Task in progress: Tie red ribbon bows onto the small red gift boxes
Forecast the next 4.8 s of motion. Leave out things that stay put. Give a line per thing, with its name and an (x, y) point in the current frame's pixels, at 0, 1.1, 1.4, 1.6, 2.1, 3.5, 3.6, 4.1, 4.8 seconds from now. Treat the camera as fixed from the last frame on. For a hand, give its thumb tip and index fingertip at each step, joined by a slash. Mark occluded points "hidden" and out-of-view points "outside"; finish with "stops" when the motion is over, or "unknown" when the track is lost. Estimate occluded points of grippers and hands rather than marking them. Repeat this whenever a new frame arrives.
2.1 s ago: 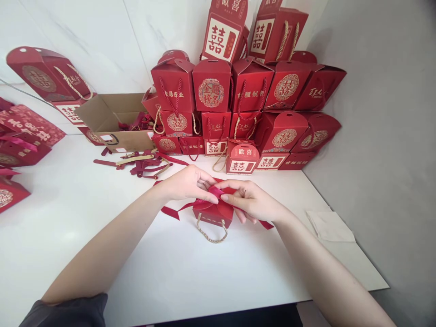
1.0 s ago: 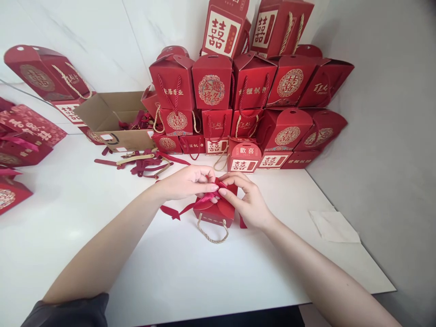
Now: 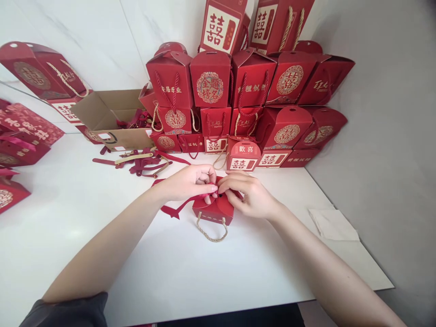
left hand: (220, 189)/(213, 187) (218, 188)/(212, 188) (220, 189)/(213, 188) (219, 196)/(215, 189) (214, 191)/(220, 191) (213, 189)/(217, 192) (212, 188)/(215, 187) (211, 182)/(209, 188) (209, 189)/(206, 192)
right hand: (228, 192)/(220, 197) (224, 190)/(220, 193) (224, 190)/(217, 198) (225, 191)/(219, 197) (227, 192)/(220, 199) (220, 191)/(215, 189) (220, 190)/(216, 189) (224, 189)/(220, 190) (228, 188)/(225, 191)

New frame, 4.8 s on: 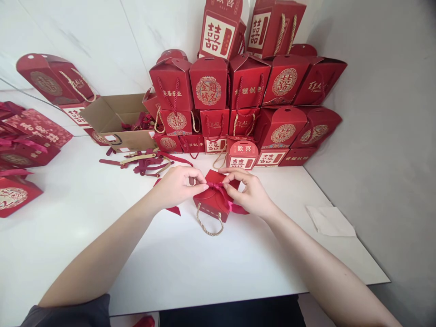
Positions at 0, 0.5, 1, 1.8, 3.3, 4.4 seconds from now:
left hand: (208, 186)/(205, 188) (198, 187)/(210, 188) (199, 184)/(209, 189) (208, 182)/(211, 182) (213, 182)/(209, 189) (209, 182)/(203, 195)
right hand: (225, 185)/(223, 187) (233, 182)/(230, 177) (228, 185)/(228, 186) (231, 181)/(232, 189) (229, 183)/(230, 192) (233, 184)/(235, 192)

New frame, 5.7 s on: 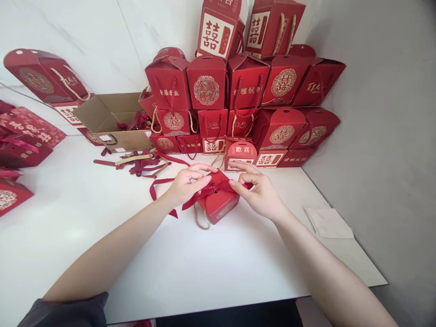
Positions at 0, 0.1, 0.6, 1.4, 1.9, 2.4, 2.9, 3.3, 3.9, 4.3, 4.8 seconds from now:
small red gift box with rope handles: (218, 199) (217, 198) (219, 200) (217, 201) (215, 201) (216, 200) (218, 200) (223, 201) (223, 198) (222, 201) (227, 204)
red satin bow ribbon: (216, 186) (215, 183) (222, 191) (220, 193) (216, 190) (219, 190) (219, 189) (223, 191) (225, 187) (225, 191) (225, 196)
left hand: (211, 178)/(200, 194) (210, 174)/(199, 191) (215, 198)/(204, 192) (214, 201)/(197, 191) (207, 183)/(191, 191) (214, 190)/(201, 183) (208, 191)/(207, 191) (213, 191)/(212, 196) (212, 187)/(212, 190) (219, 193)/(208, 200) (216, 200)/(200, 206)
right hand: (232, 182)/(245, 195) (234, 184)/(249, 198) (242, 178)/(240, 185) (229, 187)/(232, 197) (227, 187)/(230, 197) (229, 186)/(231, 197) (230, 185)/(231, 194) (233, 187)/(237, 198) (234, 182)/(237, 194) (233, 182)/(238, 196) (231, 186)/(241, 199)

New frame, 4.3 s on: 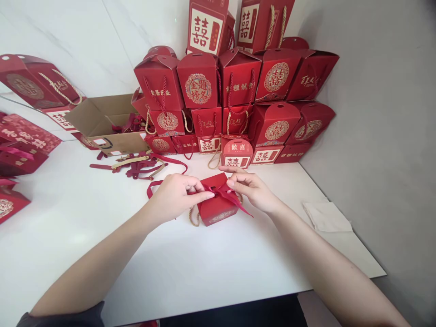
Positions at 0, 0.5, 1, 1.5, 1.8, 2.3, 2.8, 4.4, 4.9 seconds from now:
small red gift box with rope handles: (218, 201) (223, 204) (220, 207) (223, 210) (223, 209) (224, 207) (221, 208) (218, 207) (217, 206)
red satin bow ribbon: (220, 191) (220, 196) (217, 198) (223, 200) (222, 196) (220, 197) (218, 197) (212, 196) (212, 197)
left hand: (214, 193)/(204, 201) (212, 201)/(196, 207) (204, 194)/(194, 193) (224, 201)/(220, 200) (219, 201)/(218, 192) (211, 196)/(208, 198) (213, 195)/(193, 202) (206, 209)/(190, 203) (204, 211)/(190, 202)
right hand: (228, 182)/(233, 195) (226, 186)/(237, 198) (228, 186)/(231, 198) (225, 186)/(236, 196) (234, 174)/(234, 188) (231, 183)/(236, 193) (227, 185)/(234, 197) unknown

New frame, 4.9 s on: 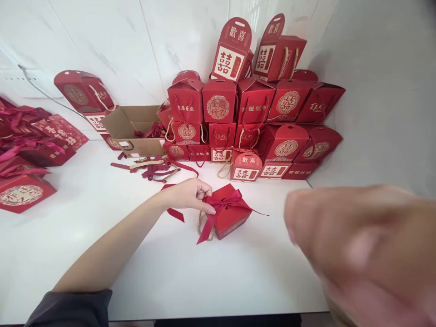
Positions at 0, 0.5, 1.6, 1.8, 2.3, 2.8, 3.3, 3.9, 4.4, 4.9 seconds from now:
small red gift box with rope handles: (228, 212) (229, 210) (217, 210) (218, 209) (218, 209) (215, 207) (211, 207) (208, 210) (222, 218) (93, 195)
red satin bow ribbon: (223, 203) (223, 201) (219, 197) (219, 194) (218, 196) (214, 194) (211, 197) (208, 200) (221, 227) (65, 192)
left hand: (216, 214)/(203, 205) (214, 216)/(201, 204) (219, 207)/(198, 195) (216, 204)/(197, 195) (204, 206)/(189, 201) (201, 200)/(186, 200) (208, 196)/(191, 199) (195, 197)/(199, 178) (235, 238)/(222, 184) (104, 185)/(55, 171)
right hand: (317, 278)/(288, 272) (231, 195)/(236, 197) (225, 187)/(228, 202) (219, 179)/(223, 194) (227, 193)/(232, 199) (231, 185)/(228, 188) (230, 216)/(240, 221) (248, 218)/(239, 221) (251, 237)/(241, 237) (264, 225)/(251, 216)

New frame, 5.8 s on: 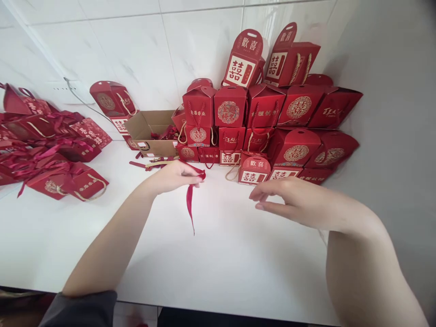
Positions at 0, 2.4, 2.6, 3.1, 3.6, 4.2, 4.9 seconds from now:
red satin ribbon strip: (196, 178) (236, 174) (239, 172) (248, 170) (255, 174) (237, 171) (234, 173)
right hand: (259, 203)/(253, 201) (243, 176)/(239, 174) (243, 178)/(240, 172) (252, 169)/(249, 166) (264, 157)/(260, 164) (244, 176)/(248, 181) (252, 174)/(256, 180)

